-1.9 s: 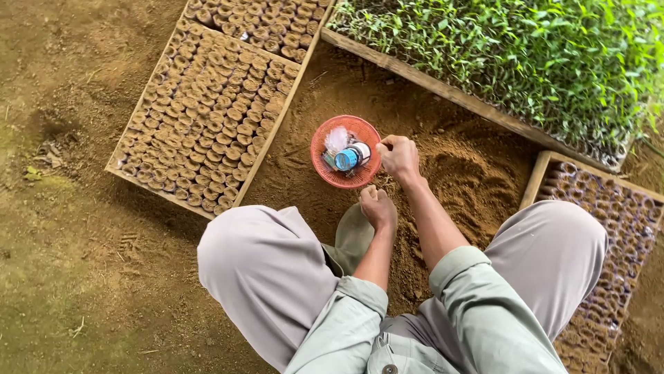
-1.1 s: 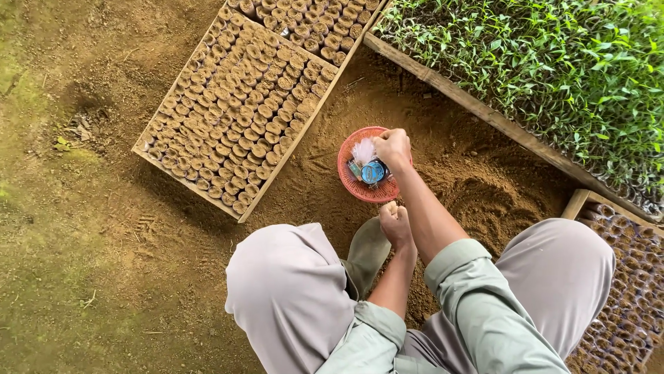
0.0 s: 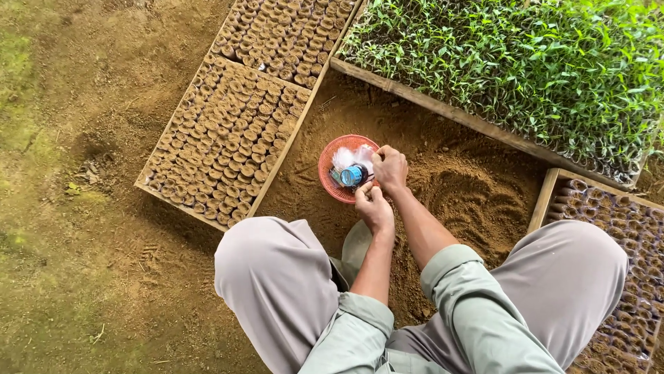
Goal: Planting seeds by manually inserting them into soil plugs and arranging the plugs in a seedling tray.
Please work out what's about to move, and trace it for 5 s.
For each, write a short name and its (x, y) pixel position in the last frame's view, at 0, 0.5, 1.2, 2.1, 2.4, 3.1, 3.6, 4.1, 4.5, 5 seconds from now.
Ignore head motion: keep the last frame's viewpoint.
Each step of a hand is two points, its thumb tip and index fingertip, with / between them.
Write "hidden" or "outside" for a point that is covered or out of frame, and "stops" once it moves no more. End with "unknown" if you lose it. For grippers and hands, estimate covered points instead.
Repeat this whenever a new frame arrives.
small clear plastic seedling bag: (365, 156) (364, 159) (394, 181) (467, 232) (485, 242) (478, 245) stops
left hand: (374, 189)/(370, 184) (369, 191)/(364, 187) (389, 183)/(391, 185) (463, 239)/(460, 240) (472, 250)/(476, 247) (469, 233)/(466, 240) (467, 231)/(464, 237) (463, 235)/(461, 245) stops
right hand: (372, 157)/(373, 157) (373, 157)/(372, 156) (405, 181)/(411, 176) (466, 238)/(471, 236) (484, 246)/(488, 246) (492, 255)/(491, 258) (478, 252)/(478, 252) stops

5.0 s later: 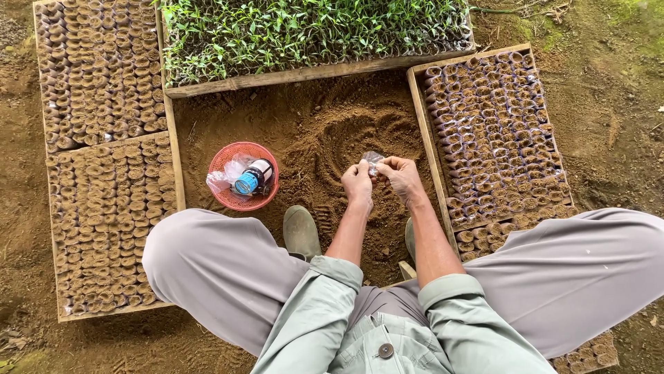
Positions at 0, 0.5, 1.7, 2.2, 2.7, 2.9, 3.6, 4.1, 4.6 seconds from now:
small clear plastic seedling bag: (372, 162) (378, 158) (378, 159) (378, 164) (374, 167) (372, 164) (357, 165) (348, 166) (350, 166)
left hand: (363, 160)/(369, 168) (374, 163)/(378, 158) (379, 169)/(374, 157) (372, 166)/(372, 166) (369, 168)/(369, 170) (368, 168)/(370, 171) (356, 171)/(360, 170) (348, 169)/(349, 170) (349, 169)/(352, 169)
right hand: (375, 163)/(376, 165) (378, 160)/(381, 165) (380, 159)/(382, 168) (384, 159)/(383, 169) (379, 168)/(383, 176) (379, 171)/(381, 174) (363, 170)/(365, 170) (359, 202)/(360, 189) (369, 170)/(368, 165)

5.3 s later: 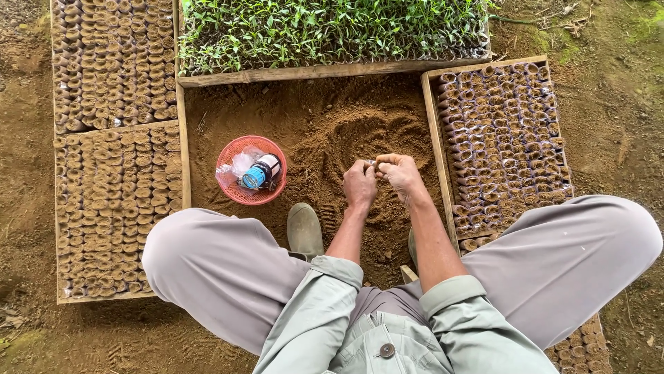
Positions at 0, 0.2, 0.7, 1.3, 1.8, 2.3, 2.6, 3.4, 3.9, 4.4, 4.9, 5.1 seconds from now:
right hand: (381, 167)/(377, 158) (381, 166)/(378, 157) (394, 164)/(389, 157) (376, 197)/(380, 198) (374, 164)/(378, 172) (373, 173)/(372, 173) (376, 172)/(370, 163) (374, 167)/(376, 163) (378, 169)/(375, 166) (371, 164)/(374, 165) (372, 173)/(370, 168) (375, 173)/(369, 170)

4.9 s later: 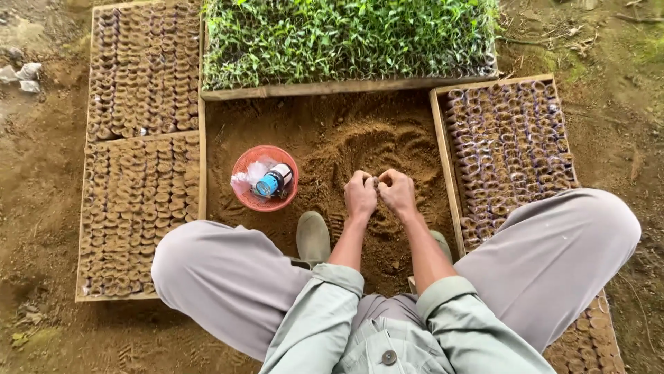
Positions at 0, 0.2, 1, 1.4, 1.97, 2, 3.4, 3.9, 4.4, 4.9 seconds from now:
small clear plastic seedling bag: (376, 182) (377, 181) (375, 184) (376, 184) (369, 181) (369, 182) (371, 182) (371, 183) (364, 181) (342, 176)
left hand: (373, 180)/(374, 181) (373, 180)/(375, 183) (373, 184)/(376, 185) (372, 185)/(373, 187) (365, 182)/(368, 184) (365, 181)/(367, 184) (370, 179)/(372, 181) (363, 175)/(371, 175) (355, 173)/(360, 169) (331, 169)/(334, 164)
right hand: (379, 186)/(377, 182) (381, 187)/(376, 183) (378, 184)/(378, 181) (381, 185)/(376, 184) (373, 210)/(387, 201) (370, 214)/(385, 203) (375, 189)/(374, 186) (374, 188)/(375, 184) (367, 190)/(367, 187) (355, 203)/(361, 184)

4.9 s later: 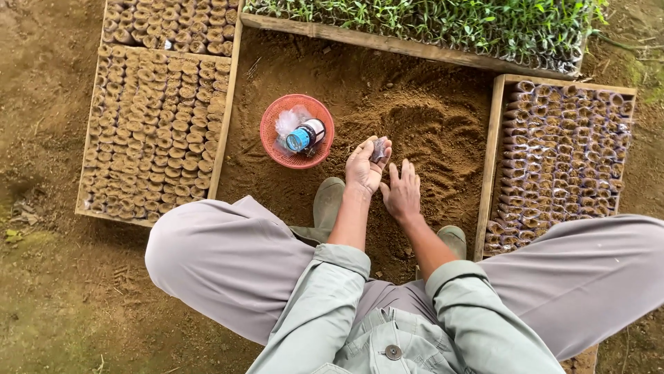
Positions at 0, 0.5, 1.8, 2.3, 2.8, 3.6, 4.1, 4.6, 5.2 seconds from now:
small clear plastic seedling bag: (378, 151) (383, 153) (400, 162) (403, 163) (408, 165) (413, 166) (418, 167) (420, 170) (423, 171)
left hand: (368, 141)/(373, 137) (372, 142)/(381, 140) (389, 145)/(398, 144) (399, 149)/(404, 147) (398, 152)/(410, 152) (402, 150)/(416, 150) (408, 155)/(419, 154) (409, 155)/(422, 156) (419, 155)/(429, 151)
right hand: (382, 182)/(392, 164) (399, 198)/(398, 195) (410, 157)/(411, 151) (413, 156)/(412, 157) (397, 209)/(413, 192) (441, 184)/(441, 178) (438, 166)/(427, 158) (424, 178)/(425, 170) (429, 176)/(429, 173)

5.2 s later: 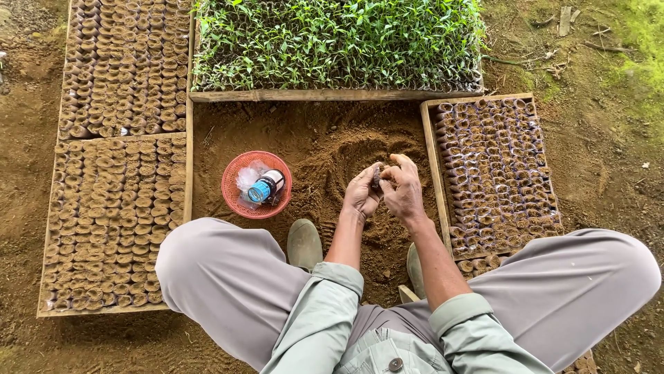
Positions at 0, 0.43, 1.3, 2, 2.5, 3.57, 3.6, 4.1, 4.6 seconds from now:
small clear plastic seedling bag: (377, 179) (375, 174) (364, 174) (360, 177) (362, 178) stops
left hand: (370, 166)/(377, 161) (368, 165)/(376, 158) (349, 166)/(359, 159) (351, 165)/(359, 160) stops
right hand: (382, 181)/(382, 178) (379, 185)/(382, 182) (367, 203)/(376, 188) (378, 197)/(379, 193) (373, 172)/(370, 169) (367, 183)/(367, 178) (367, 184)/(367, 179) (371, 172)/(373, 173) (379, 167)/(387, 159)

